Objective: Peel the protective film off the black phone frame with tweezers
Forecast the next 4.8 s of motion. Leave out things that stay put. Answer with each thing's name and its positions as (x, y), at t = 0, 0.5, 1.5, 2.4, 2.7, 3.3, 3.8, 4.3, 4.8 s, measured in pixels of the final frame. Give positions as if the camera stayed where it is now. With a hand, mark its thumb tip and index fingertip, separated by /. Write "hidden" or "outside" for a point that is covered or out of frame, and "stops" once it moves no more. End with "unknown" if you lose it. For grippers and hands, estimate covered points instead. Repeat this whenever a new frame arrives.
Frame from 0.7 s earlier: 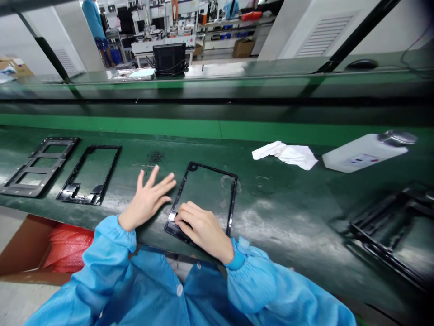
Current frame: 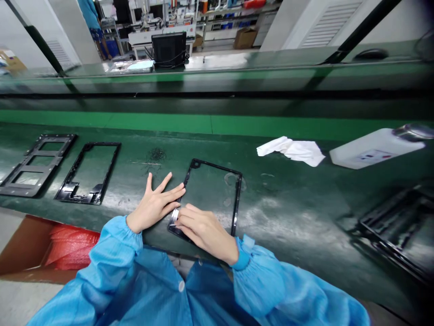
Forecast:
black phone frame: (207, 206) (207, 207) (209, 207) (207, 209) (206, 207) (206, 199) (203, 186) stops
small metal tweezers: (176, 224) (177, 221) (178, 220) (181, 210) (183, 207) (194, 209) (181, 210) stops
right hand: (179, 223)/(179, 228) (180, 221)/(179, 227) (181, 219)/(179, 222) (183, 210)/(185, 212) (185, 206)/(188, 208) (196, 206)/(198, 210) (186, 211)/(182, 209) (185, 210)/(184, 212) (183, 208)/(183, 214)

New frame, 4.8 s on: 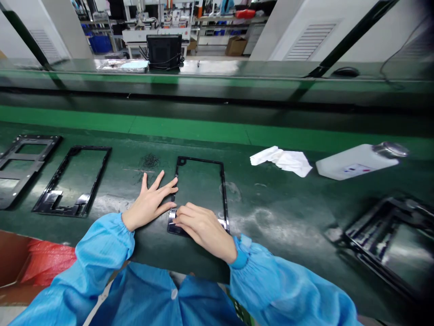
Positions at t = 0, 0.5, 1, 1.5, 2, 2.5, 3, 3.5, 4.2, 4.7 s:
small metal tweezers: (175, 223) (176, 226) (181, 208) (176, 224) (175, 225) (176, 226) (176, 225) (175, 224) (175, 228) (175, 224)
left hand: (175, 203)/(180, 187) (174, 203)/(179, 189) (178, 205)/(174, 210) (164, 191)/(167, 173) (174, 205)/(179, 184) stops
right hand: (177, 221)/(177, 226) (178, 224)/(177, 228) (185, 209)/(180, 208) (180, 224)/(179, 226) (177, 225)/(179, 229) (177, 225)/(179, 232) (179, 222)/(179, 226) (178, 222)/(178, 227) (177, 226)/(176, 232) (178, 222)/(177, 228)

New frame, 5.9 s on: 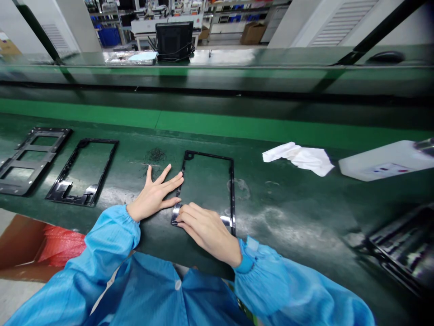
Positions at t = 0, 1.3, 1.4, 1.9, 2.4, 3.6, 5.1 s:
right hand: (180, 221)/(180, 223) (177, 216)/(178, 221) (179, 212)/(179, 217) (180, 218)/(181, 219) (179, 218)/(179, 220) (177, 219)/(179, 223) (181, 216)/(181, 220)

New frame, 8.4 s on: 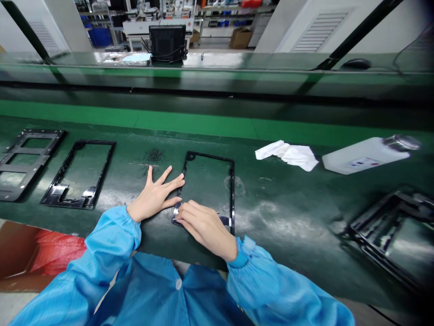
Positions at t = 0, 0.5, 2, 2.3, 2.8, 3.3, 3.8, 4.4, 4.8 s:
small metal tweezers: (177, 219) (177, 220) (177, 221) (182, 212) (184, 206) (180, 221) (177, 223) (182, 207) (194, 195)
left hand: (180, 198)/(185, 181) (180, 198)/(186, 181) (180, 197)/(186, 181) (180, 198)/(187, 179) (184, 203)/(178, 208) (161, 179)/(164, 176) (178, 200)/(186, 185) (178, 198)/(187, 187) (179, 195)/(177, 201)
right hand: (179, 217)/(179, 221) (180, 220)/(179, 222) (181, 220)/(181, 225) (186, 211)/(185, 214) (189, 206)/(185, 206) (183, 220)/(182, 222) (181, 221)/(180, 224) (187, 207)/(184, 210) (199, 197)/(194, 195)

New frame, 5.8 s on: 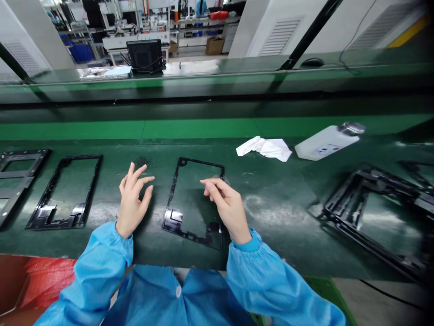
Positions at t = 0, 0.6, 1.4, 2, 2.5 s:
black phone frame: (196, 201) (196, 201) (196, 210) (202, 224) (202, 231)
small metal tweezers: (203, 182) (193, 195) (201, 196) (210, 166) (244, 167)
left hand: (150, 186)/(155, 181) (168, 206)/(176, 196) (170, 222)/(177, 203) (171, 196)/(171, 190) (181, 177)/(182, 176)
right hand: (208, 183)/(201, 184) (195, 197)/(195, 196) (205, 197)/(202, 200) (210, 169)/(207, 167) (237, 155)/(238, 154)

